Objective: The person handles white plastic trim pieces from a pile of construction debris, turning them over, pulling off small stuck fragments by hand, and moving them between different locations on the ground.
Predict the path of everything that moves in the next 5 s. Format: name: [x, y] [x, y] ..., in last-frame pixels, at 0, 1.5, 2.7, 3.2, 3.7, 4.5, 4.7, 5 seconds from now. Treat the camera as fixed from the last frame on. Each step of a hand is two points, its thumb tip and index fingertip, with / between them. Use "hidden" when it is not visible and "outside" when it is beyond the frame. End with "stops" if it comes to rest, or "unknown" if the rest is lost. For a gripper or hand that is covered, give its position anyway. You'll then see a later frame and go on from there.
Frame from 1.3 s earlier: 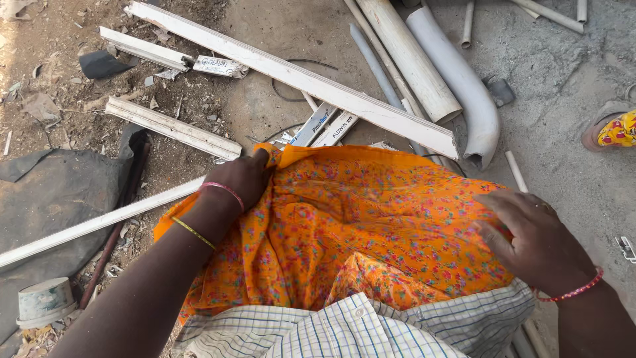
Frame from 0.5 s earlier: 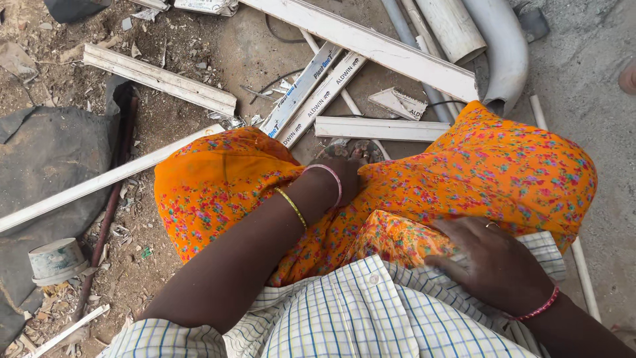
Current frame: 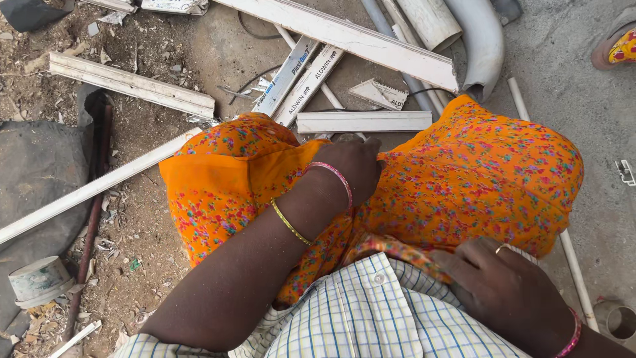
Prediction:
short angle-cut white trim piece: [380, 94] [364, 111] [393, 74] [441, 83] [443, 73] [484, 12] outside [481, 16]
thin grey seal strip: hidden hidden [385, 77] [418, 80] [407, 75] [404, 107] [374, 90] hidden
left hand: [379, 167]/[366, 158] [366, 233]/[352, 207] [402, 119]/[376, 82] [385, 103]/[382, 81] [376, 115]/[374, 112] [393, 132]/[380, 126] [359, 120]/[348, 124] [386, 106]/[383, 96]
right hand: [455, 282]/[438, 255] [371, 119]/[372, 104] [423, 52]/[395, 28] [457, 45]/[423, 35] [466, 49]/[440, 28] [485, 49]/[437, 22] [550, 19]/outside [496, 39]/[426, 27]

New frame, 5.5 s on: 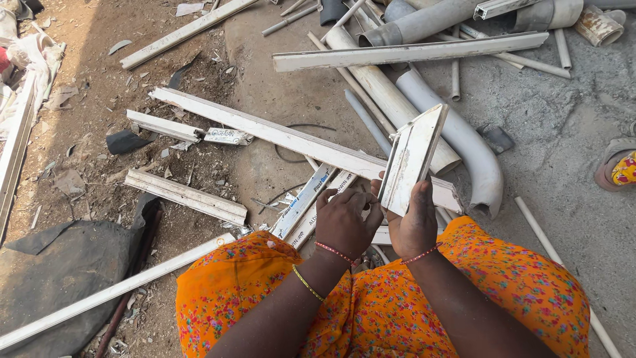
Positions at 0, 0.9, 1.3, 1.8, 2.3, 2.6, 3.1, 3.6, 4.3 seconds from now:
short angle-cut white trim piece: [412, 159] [412, 151] [398, 156] [382, 161] [438, 148] [408, 150] [367, 172] [383, 184] [404, 175]
thin black rubber gasket strip: hidden hidden hidden [371, 183] [389, 201] [348, 187] hidden hidden hidden
left hand: [379, 206]/[372, 204] [358, 187]/[350, 185] [394, 210]/[379, 204] [376, 207]/[374, 219] [379, 224]/[374, 235] [362, 204]/[353, 192] [373, 193]/[363, 186] [373, 205]/[375, 170] [383, 213]/[385, 176]
right hand: [428, 185]/[404, 163] [438, 169]/[405, 156] [424, 172]/[399, 163] [390, 184]/[393, 159] [438, 157]/[439, 151] [433, 157]/[418, 153] [388, 180]/[378, 184] [398, 180]/[376, 178] [413, 184]/[425, 145]

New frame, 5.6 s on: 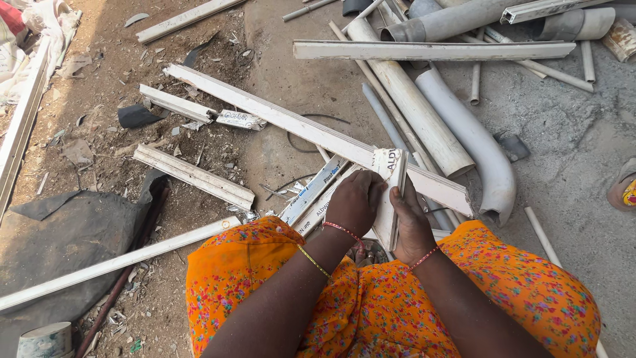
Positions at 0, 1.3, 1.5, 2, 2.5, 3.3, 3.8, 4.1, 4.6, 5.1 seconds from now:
scrap of printed protective film: [391, 164] [383, 162] [381, 163] [372, 159] [375, 164] [377, 162] [376, 164] [375, 164] [384, 157] [377, 162]
left hand: [383, 185]/[377, 184] [378, 181]/[377, 174] [374, 179]/[371, 177] [369, 167]/[361, 164] [376, 180]/[376, 176] [374, 182]/[379, 175] [376, 183]/[372, 180] [378, 186]/[371, 177] [380, 181]/[384, 170] [379, 181]/[374, 180]
right hand: [396, 188]/[392, 166] [403, 189]/[383, 181] [399, 188]/[384, 177] [387, 185]/[378, 173] [398, 188]/[377, 187] [392, 192]/[383, 178] [388, 194]/[384, 180] [387, 194]/[382, 180] [406, 185]/[384, 179] [390, 194]/[389, 173]

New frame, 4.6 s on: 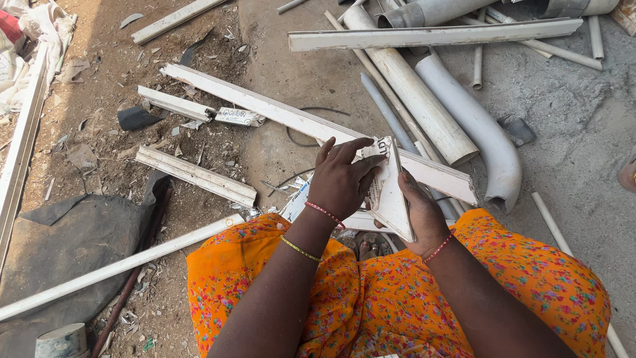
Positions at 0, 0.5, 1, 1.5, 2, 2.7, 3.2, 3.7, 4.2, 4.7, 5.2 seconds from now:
short angle-cut white trim piece: [390, 189] [385, 193] [386, 184] [391, 188] [381, 192] [361, 205] [393, 186] [386, 190] [382, 194] [391, 186] [391, 194]
scrap of printed protective film: [380, 147] [374, 153] [378, 150] [383, 148] [371, 150] [318, 136] hidden hidden hidden hidden hidden
left hand: [376, 172]/[380, 160] [376, 172]/[372, 171] [375, 172]/[371, 171] [365, 157]/[368, 149] [368, 162]/[365, 160] [303, 129]/[300, 131] [353, 148]/[352, 150] [366, 151]/[366, 144] [360, 153]/[354, 148] [367, 150]/[358, 159] [387, 165]/[384, 173]
right hand: [404, 174]/[382, 169] [387, 184]/[387, 163] [383, 189]/[387, 160] [407, 175]/[388, 166] [387, 181]/[382, 164] [368, 195]/[358, 182] [414, 172]/[386, 169] [396, 183]/[385, 166] [388, 188]/[383, 167] [396, 180]/[393, 157] [390, 188]/[394, 162]

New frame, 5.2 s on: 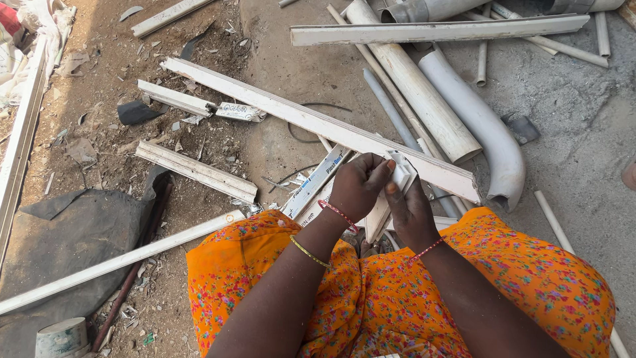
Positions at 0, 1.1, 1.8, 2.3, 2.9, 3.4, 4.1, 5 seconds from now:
short angle-cut white trim piece: [392, 191] [425, 178] [395, 195] [427, 181] [531, 162] [422, 174] [422, 175] [428, 178]
left hand: [387, 162]/[385, 170] [390, 164]/[386, 175] [385, 162]/[374, 174] [415, 188]/[402, 192] [403, 198]/[391, 199] [377, 156]/[372, 158] [374, 163]/[371, 165] [403, 190]/[395, 185]
right hand: [390, 185]/[394, 159] [460, 146]/[425, 144] [405, 162]/[396, 165] [457, 149]/[437, 148] [593, 154]/[560, 137] [454, 142]/[427, 137] [452, 142]/[430, 138] [455, 146]/[439, 142]

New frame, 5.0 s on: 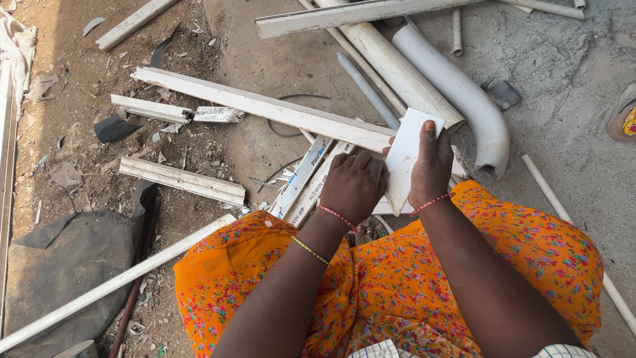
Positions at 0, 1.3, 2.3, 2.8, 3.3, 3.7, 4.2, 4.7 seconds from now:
short angle-cut white trim piece: [409, 159] [437, 158] [370, 97] [370, 239] hidden hidden hidden hidden
white trim strip with ALDWIN label: [317, 185] [317, 185] [317, 185] [317, 185] [317, 185] [317, 185] [327, 128] [339, 145]
left hand: [385, 175]/[377, 170] [411, 191]/[413, 206] [348, 136]/[341, 138] [319, 147]/[309, 145] [305, 154]/[304, 151] [308, 159]/[308, 148] [312, 162]/[312, 153] [306, 162]/[305, 159]
right hand: [433, 123]/[418, 120] [448, 126]/[417, 125] [373, 108]/[377, 83] [362, 232]/[357, 232] unknown

